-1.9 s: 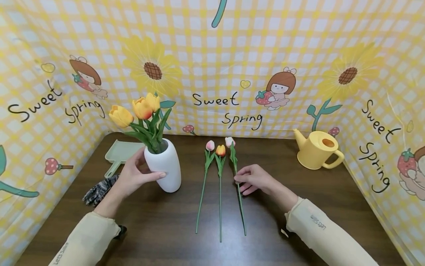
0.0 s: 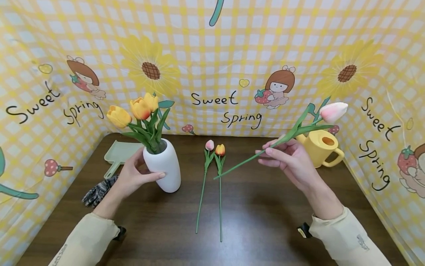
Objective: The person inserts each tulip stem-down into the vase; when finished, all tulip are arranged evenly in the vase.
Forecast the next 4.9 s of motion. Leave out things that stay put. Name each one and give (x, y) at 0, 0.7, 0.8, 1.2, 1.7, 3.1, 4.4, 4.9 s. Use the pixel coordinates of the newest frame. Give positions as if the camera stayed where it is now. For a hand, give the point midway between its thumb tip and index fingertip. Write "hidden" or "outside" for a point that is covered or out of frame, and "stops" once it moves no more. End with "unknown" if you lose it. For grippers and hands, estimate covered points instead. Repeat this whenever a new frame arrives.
pale pink and white tulip: (279, 143) (259, 122) (258, 118) (241, 117) (227, 120) (186, 120) (134, 132) (134, 132)
right hand: (259, 149) (237, 130) (234, 126) (215, 123) (201, 128) (166, 138) (149, 141) (173, 140)

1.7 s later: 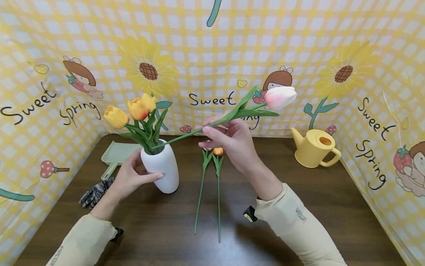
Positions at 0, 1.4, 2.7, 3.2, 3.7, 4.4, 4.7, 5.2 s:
pale pink and white tulip: (224, 120) (184, 120) (131, 133) stops
right hand: (199, 129) (164, 139) (147, 142) (171, 140) (202, 158) (216, 180) (213, 183) (213, 186)

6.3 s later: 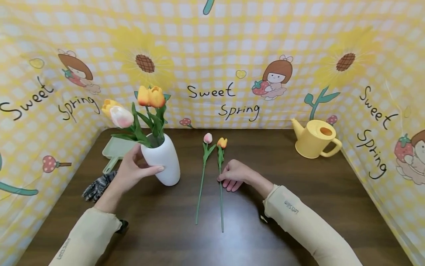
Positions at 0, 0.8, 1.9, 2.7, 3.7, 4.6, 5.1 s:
orange-yellow tulip: (220, 168) (226, 162) (251, 144) (246, 119) (200, 106) (176, 104) (146, 111)
right hand: (213, 181) (219, 172) (238, 148) (224, 124) (176, 119) (162, 121) (146, 129)

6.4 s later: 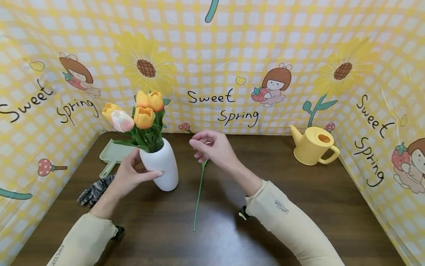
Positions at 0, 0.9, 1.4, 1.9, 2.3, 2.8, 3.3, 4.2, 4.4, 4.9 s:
pink tulip: (203, 171) (203, 171) (203, 171) (203, 171) (202, 171) (210, 171) (211, 172) (233, 153) (240, 145) (247, 143)
right hand: (185, 141) (197, 182) (194, 184) (193, 185) (194, 186) (204, 184) (208, 182) (222, 159) (228, 151) (229, 150)

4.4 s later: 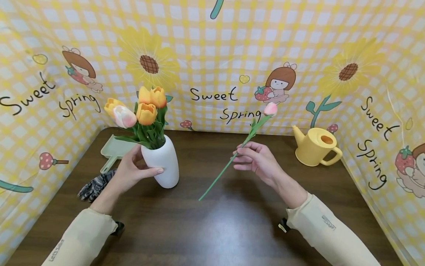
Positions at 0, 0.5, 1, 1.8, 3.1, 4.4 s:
pink tulip: (243, 144) (250, 143) (249, 131) (230, 109) (178, 102) (163, 110)
right hand: (230, 150) (231, 149) (229, 134) (203, 118) (162, 123) (169, 134)

